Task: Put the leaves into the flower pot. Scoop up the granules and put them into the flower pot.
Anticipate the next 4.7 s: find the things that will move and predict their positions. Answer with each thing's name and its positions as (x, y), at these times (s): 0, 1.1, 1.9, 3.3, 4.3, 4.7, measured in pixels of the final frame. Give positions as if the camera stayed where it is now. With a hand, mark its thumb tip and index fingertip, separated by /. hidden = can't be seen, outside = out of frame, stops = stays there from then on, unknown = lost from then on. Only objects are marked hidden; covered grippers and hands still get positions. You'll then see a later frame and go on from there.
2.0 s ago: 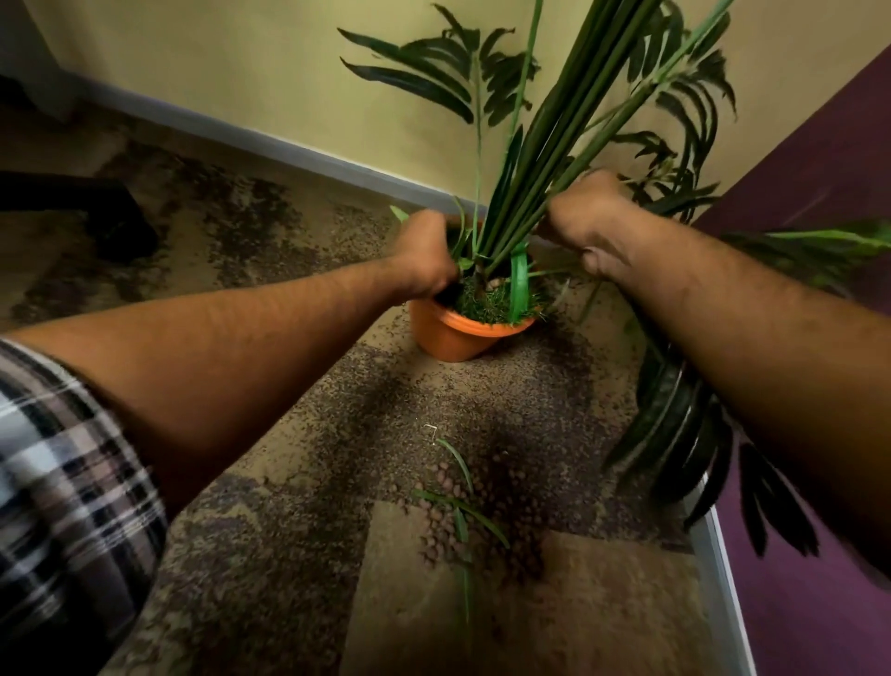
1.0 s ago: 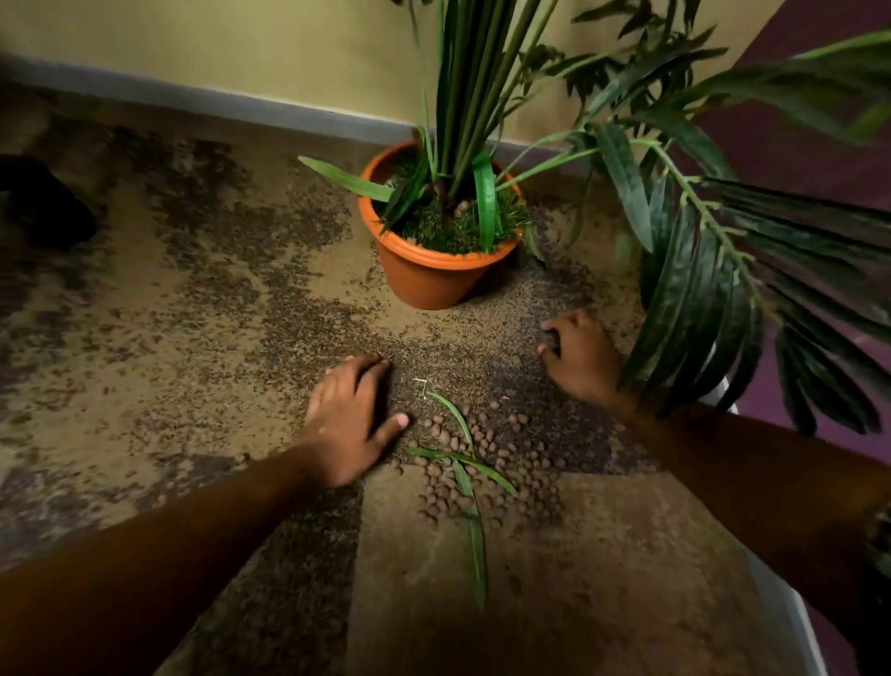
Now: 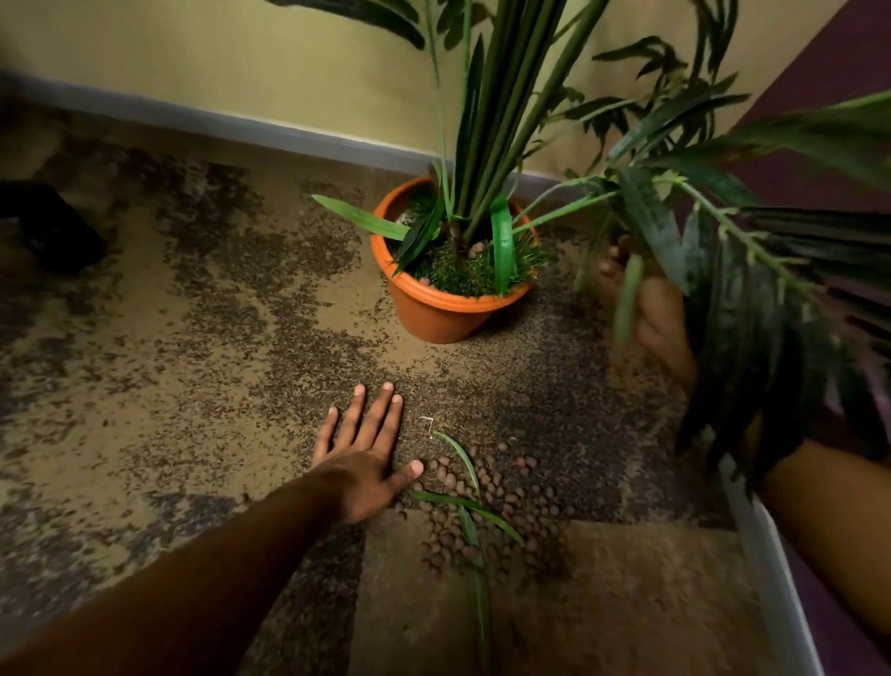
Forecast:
brown clay granules: (487, 507) (487, 507) (503, 524) (501, 495) (477, 252) (496, 539)
curved bright green leaf: (473, 507) (473, 507) (480, 535) (511, 450) (518, 402) (521, 383)
thin green leaf: (461, 454) (461, 454) (466, 476) (493, 445) hidden hidden
left hand: (424, 462)/(397, 394) (422, 462)/(397, 397) (475, 594)/(452, 477) (479, 471)/(501, 496) (444, 238)/(481, 221) unknown

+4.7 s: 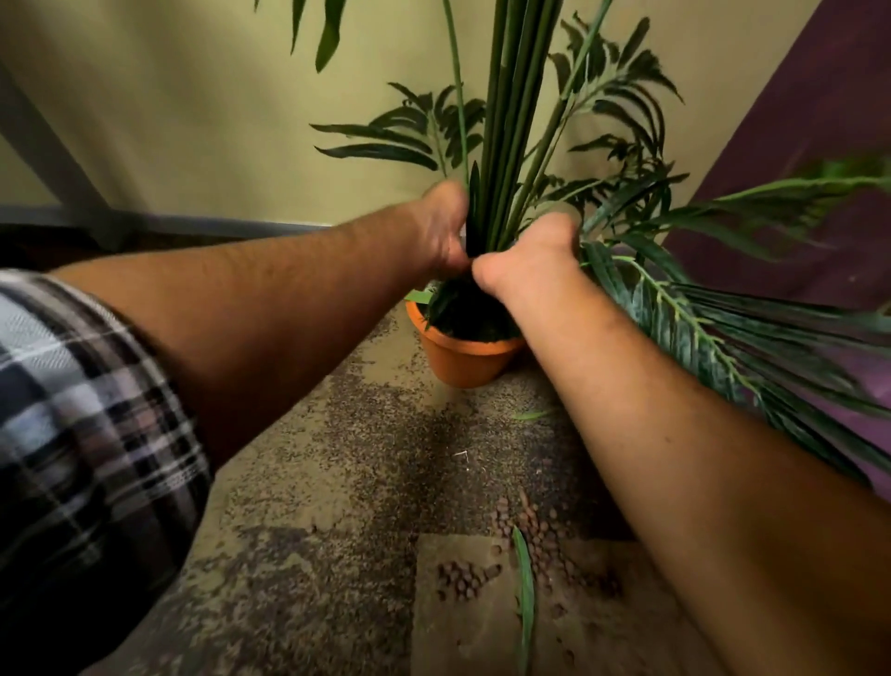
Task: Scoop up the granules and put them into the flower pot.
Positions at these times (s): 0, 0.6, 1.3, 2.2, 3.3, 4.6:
brown clay granules: (526, 544) (526, 544) (526, 544) (498, 568) (575, 546) (576, 298)

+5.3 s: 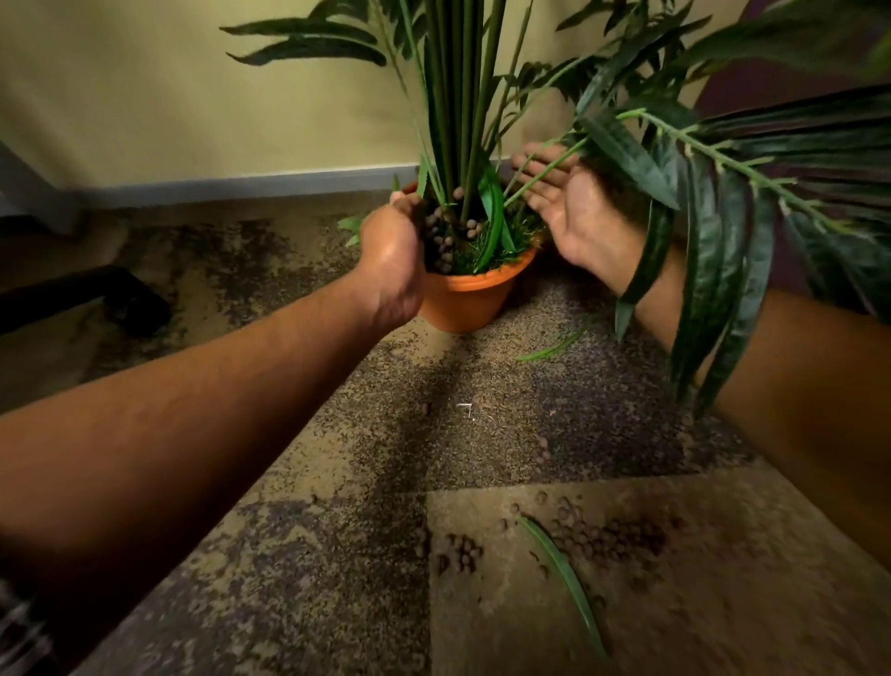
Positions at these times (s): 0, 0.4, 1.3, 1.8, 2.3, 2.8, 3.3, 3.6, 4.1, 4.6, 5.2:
brown clay granules: (592, 537) (592, 537) (592, 537) (592, 537) (592, 537) (592, 537) (478, 586) (572, 562) (572, 562) (593, 556) (578, 567)
long green leaf: (569, 578) (569, 578) (569, 578) (562, 583) (565, 594) (565, 594) (543, 583) (577, 578) (577, 578) (577, 578) (548, 541)
curved bright green leaf: (551, 348) (551, 348) (515, 508) (536, 548) (574, 581) (574, 581) (571, 627) (557, 615) (557, 615) (616, 590) hidden
left hand: (407, 211)/(448, 207) (389, 213)/(419, 203) (452, 500)/(440, 462) (489, 489)/(473, 438) (334, 484)/(296, 450) (405, 527)/(393, 472) (454, 597)/(448, 511) (387, 607)/(369, 534) (419, 608)/(400, 534) (530, 599)/(511, 514) (583, 598)/(543, 511)
right hand: (554, 162)/(521, 158) (593, 244)/(573, 248) (535, 494)/(523, 487) (534, 568)/(502, 502) (481, 381)/(489, 326) (478, 440)/(470, 398) (534, 623)/(510, 559) outside outside/(450, 629) (671, 611)/(667, 547) (581, 565)/(575, 509)

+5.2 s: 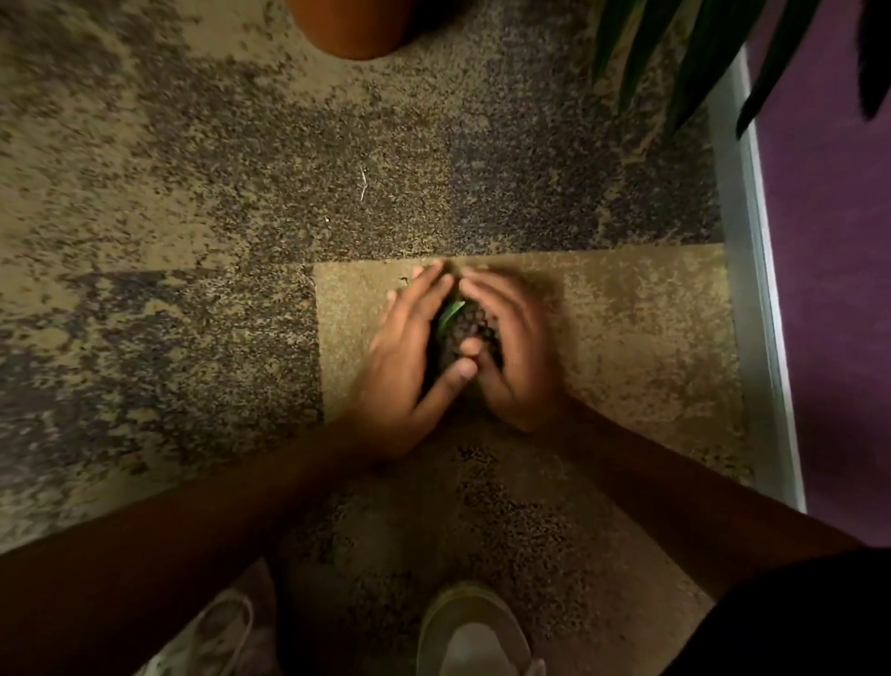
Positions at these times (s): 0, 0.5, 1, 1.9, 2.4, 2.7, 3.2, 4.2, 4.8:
brown clay granules: (471, 328) (450, 343) (466, 327) (494, 300) (486, 281) (487, 275) (496, 272) outside (483, 353)
long green leaf: (450, 315) (443, 325) (458, 352) (427, 302) (452, 293) (455, 281) (451, 301) hidden outside
left hand: (470, 353)/(441, 276) (444, 337)/(432, 279) (450, 356)/(442, 330) (426, 257)/(437, 265) (439, 231)/(475, 239) (440, 222)/(480, 231) (434, 245)/(449, 239) outside outside
right hand: (472, 323)/(476, 276) (438, 348)/(450, 289) (465, 347)/(470, 333) (509, 259)/(498, 259) (520, 239)/(501, 229) (521, 227)/(505, 222) (529, 224)/(513, 205) outside outside

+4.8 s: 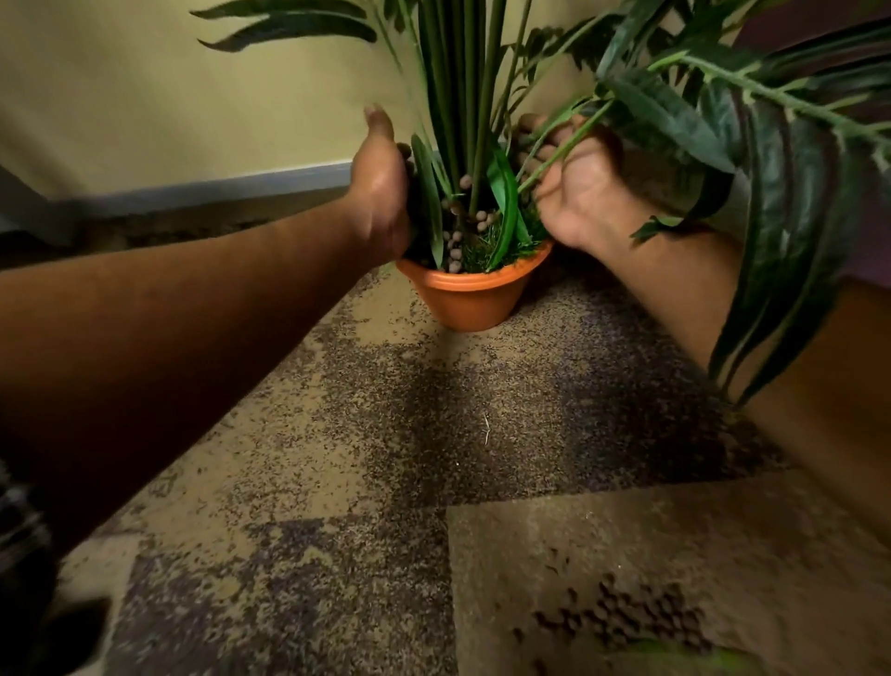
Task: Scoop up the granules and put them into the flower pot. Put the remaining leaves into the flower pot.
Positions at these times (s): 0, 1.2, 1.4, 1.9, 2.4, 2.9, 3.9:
brown clay granules: (626, 616) (626, 616) (627, 619) (628, 626) (639, 635) (570, 658) hidden
curved bright green leaf: (682, 652) (682, 652) (682, 652) (682, 652) outside outside outside
left hand: (381, 111)/(438, 160) (501, 512)/(476, 454) (557, 631)/(529, 545) outside/(561, 578) outside/(540, 566) outside/(539, 565) outside/(542, 570)
right hand: (563, 139)/(530, 136) (546, 496)/(537, 431) (555, 596)/(533, 510) (676, 613)/(696, 535) outside/(718, 604) outside/(562, 605) (605, 617)/(640, 626)

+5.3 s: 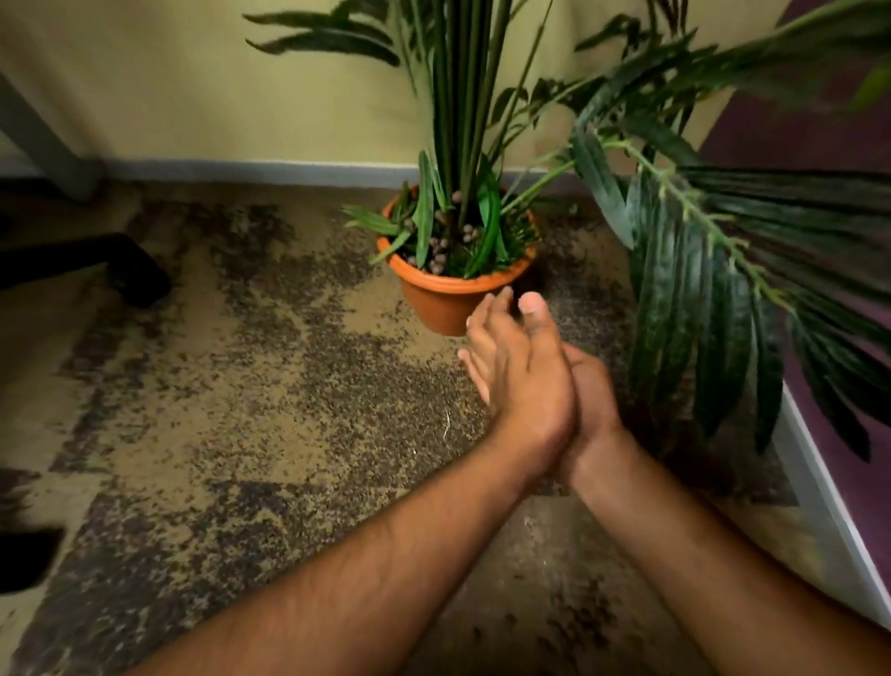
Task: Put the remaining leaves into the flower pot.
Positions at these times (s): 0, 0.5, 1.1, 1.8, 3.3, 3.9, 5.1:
brown clay granules: hidden (560, 239) (528, 223) (436, 253) stops
left hand: (529, 293)/(508, 281) (455, 269)/(478, 272) (394, 271)/(415, 272) (391, 304)/(411, 309) (420, 472)/(399, 433) stops
right hand: (536, 340)/(474, 349) (572, 227)/(575, 218) (549, 193)/(542, 178) (550, 165)/(512, 169) (416, 213)/(411, 195) (398, 169)/(396, 176) (622, 444)/(643, 410)

